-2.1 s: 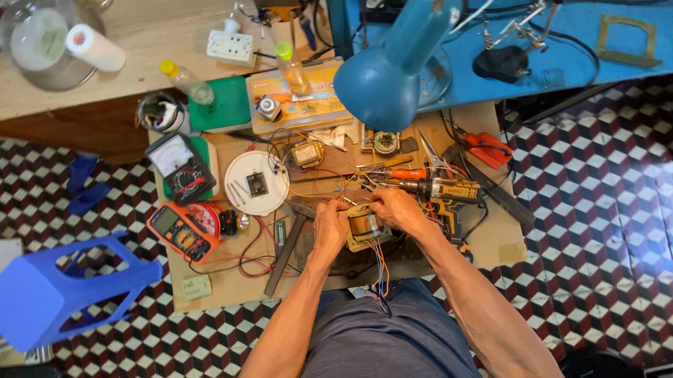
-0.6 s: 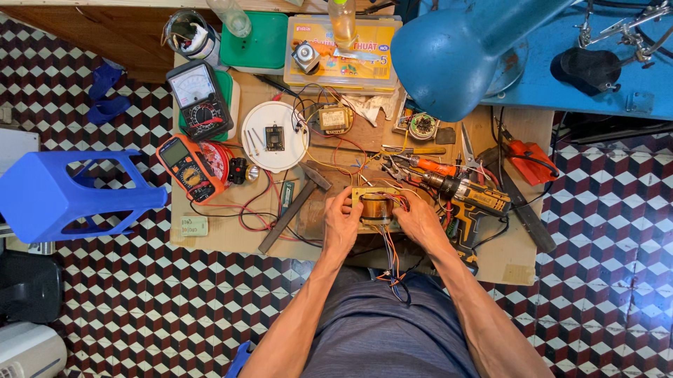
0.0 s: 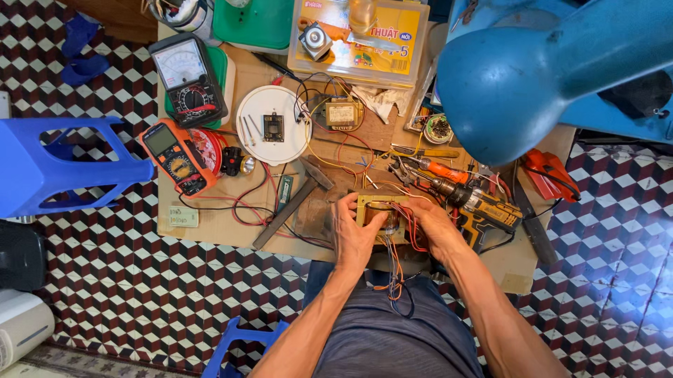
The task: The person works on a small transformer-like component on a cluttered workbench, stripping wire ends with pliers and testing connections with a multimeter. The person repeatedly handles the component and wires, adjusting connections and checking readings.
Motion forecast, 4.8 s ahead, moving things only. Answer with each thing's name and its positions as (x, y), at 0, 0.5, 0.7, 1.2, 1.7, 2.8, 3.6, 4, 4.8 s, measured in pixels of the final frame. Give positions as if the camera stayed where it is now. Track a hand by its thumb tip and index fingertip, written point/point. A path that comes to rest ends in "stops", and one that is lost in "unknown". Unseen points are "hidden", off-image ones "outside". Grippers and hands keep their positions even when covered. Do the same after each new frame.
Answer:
left hand: (383, 216)/(356, 197) (383, 211)/(353, 197) (385, 211)/(354, 195) (379, 209)/(353, 195) (380, 210)/(355, 197) (384, 210)/(364, 194) (377, 216)/(357, 201) (362, 213)/(355, 207) (362, 209)/(355, 204)
right hand: (406, 203)/(402, 202) (396, 214)/(395, 208) (396, 211)/(396, 207) (404, 205)/(399, 206) (403, 207)/(400, 208) (405, 206)/(396, 212) (405, 209)/(398, 209) (406, 210)/(399, 211) (402, 210)/(403, 227)

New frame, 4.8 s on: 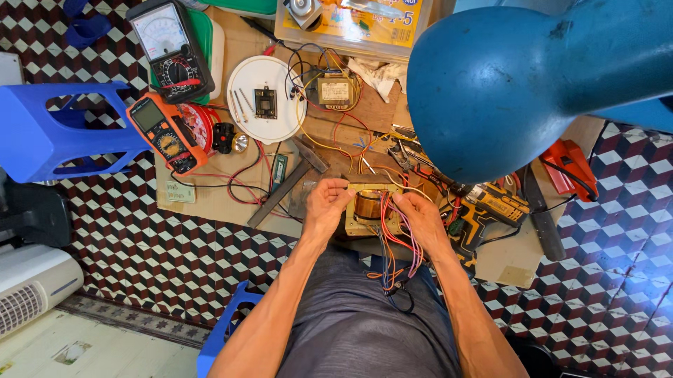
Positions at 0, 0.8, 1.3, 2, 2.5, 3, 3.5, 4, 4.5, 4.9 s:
large transformer with colored wires: (372, 209) (374, 197) (371, 198) (373, 198) (371, 197) (372, 197) (371, 199) (376, 190) (379, 236) (379, 236)
brass-colored metal frame bracket: (373, 191) (377, 199) (375, 200) (376, 199) (373, 198) (376, 199) (374, 200) (379, 186) (417, 266) outside
left hand: (353, 192)/(346, 185) (358, 201)/(349, 207) (355, 199)/(348, 207) (364, 194)/(351, 195) (363, 189)/(347, 199) (373, 198)/(351, 214) (375, 199)/(353, 211) (383, 183)/(363, 187) (374, 280)/(392, 267) outside
right hand: (396, 195)/(396, 212) (405, 195)/(398, 211) (397, 197)/(388, 209) (396, 194)/(393, 204) (400, 192)/(393, 197) (406, 190)/(398, 190) (400, 191)/(392, 207) (406, 190)/(399, 200) (482, 240)/(463, 246) outside

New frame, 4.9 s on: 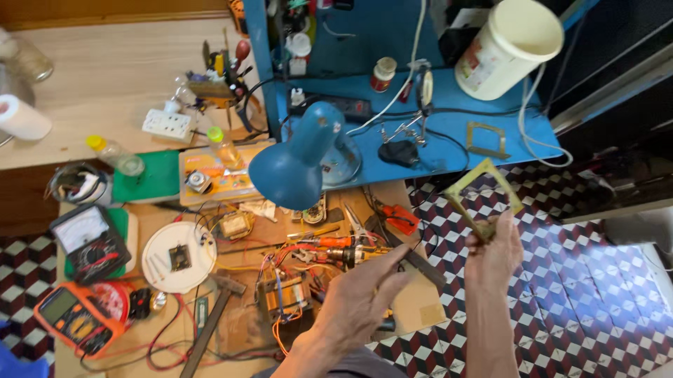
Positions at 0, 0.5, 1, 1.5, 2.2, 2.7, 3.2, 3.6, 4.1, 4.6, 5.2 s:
large transformer with colored wires: (284, 296) (284, 296) (284, 296) (259, 306) (256, 305) (267, 299) (263, 296) (265, 293) (260, 287) (246, 284) (255, 287)
brass-colored metal frame bracket: (483, 200) (485, 152) hidden hidden hidden hidden hidden hidden hidden hidden hidden
left hand: (402, 278)/(402, 246) (262, 298)/(258, 285) (187, 308)/(193, 296) (252, 317)/(247, 303) (259, 307)/(254, 297) (259, 297)/(259, 292) (257, 297)/(249, 285) (266, 329)/(246, 277) (252, 320)/(252, 272) (262, 314)/(238, 286) (254, 299)/(247, 296)
right hand: (510, 214)/(493, 221) (508, 150)/(498, 154) (328, 280)/(325, 277) (294, 346)/(274, 327) (284, 335)/(268, 321) (298, 305)/(299, 291) (298, 292)/(302, 279) (306, 286)/(300, 293) (299, 287)/(292, 296) (292, 292)/(288, 303) (298, 285)/(292, 293)

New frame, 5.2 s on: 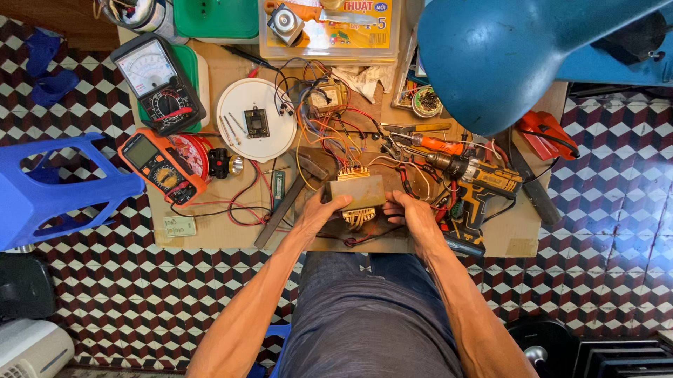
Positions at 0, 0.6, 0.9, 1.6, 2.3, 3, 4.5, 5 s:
large transformer with colored wires: (357, 194) (368, 188) (376, 185) (383, 184) stops
left hand: (347, 199)/(333, 186) (379, 191)/(368, 182) (403, 189)/(355, 177) (398, 188)/(354, 161) (362, 171)/(364, 167) (347, 180)/(361, 174) (320, 188)/(319, 185) (341, 191)/(346, 187)
right hand: (398, 192)/(387, 197) (398, 186)/(394, 189) (409, 186)/(401, 190) (423, 183)/(407, 189) (411, 184)/(406, 196) (401, 167)/(411, 200) (424, 192)/(417, 187) (419, 188)/(420, 175)

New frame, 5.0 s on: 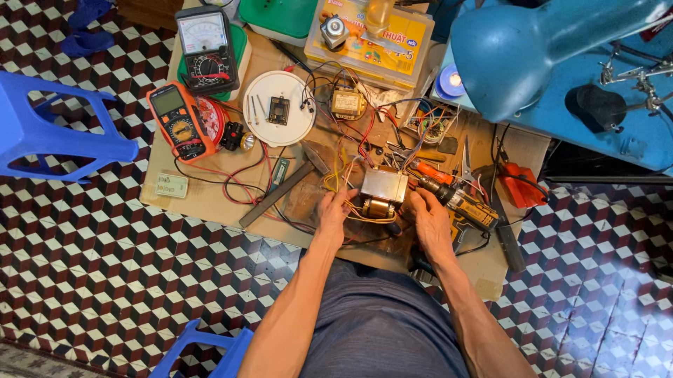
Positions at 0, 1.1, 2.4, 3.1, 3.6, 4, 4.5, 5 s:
large transformer with colored wires: (383, 190) (383, 190) (335, 201) (359, 206) (355, 206) (351, 211) stops
screwdriver with black and orange handle: (391, 226) (391, 226) (399, 192) (401, 222) stops
left hand: (344, 189)/(348, 189) (347, 279)/(334, 264) (327, 202)/(313, 185) (348, 216)/(339, 180) (336, 209)/(331, 191) (338, 233)/(339, 238) (339, 231)/(339, 233) (340, 222)/(344, 229)
right hand: (416, 194)/(417, 189) (369, 250)/(371, 254) (399, 205)/(403, 195) (372, 214)/(382, 207) (369, 236)/(374, 231) (349, 257)/(352, 248) (378, 298)/(377, 285) (377, 301)/(376, 287)

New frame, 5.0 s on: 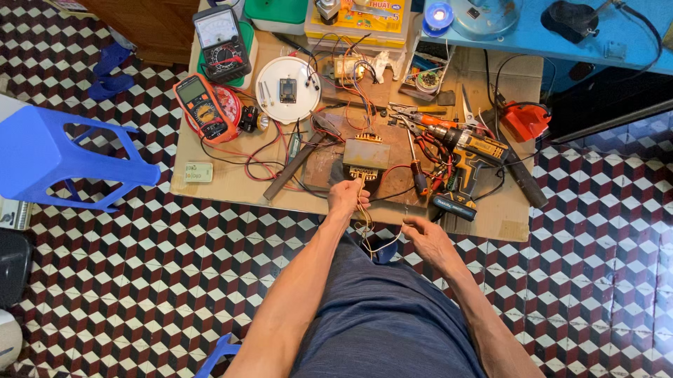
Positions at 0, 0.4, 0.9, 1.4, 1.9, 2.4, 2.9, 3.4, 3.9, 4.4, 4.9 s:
left hand: (358, 178)/(363, 186) (362, 196)/(363, 200) (343, 219)/(345, 215) (344, 151)/(338, 139) (345, 156)/(345, 140) (357, 142)/(358, 137) (357, 141)/(359, 138) (357, 135)/(359, 133) (355, 139)/(357, 135) (344, 153)/(343, 146) (345, 165)/(343, 155)
right hand: (404, 227)/(402, 221) (376, 208)/(379, 201) (366, 196)/(372, 192) (372, 178)/(381, 178) (375, 153)/(387, 155) (373, 155)/(384, 146) (374, 153)/(378, 142) (374, 152)/(379, 142) (374, 152)/(379, 143) (378, 168)/(385, 167) (386, 172)/(388, 172)

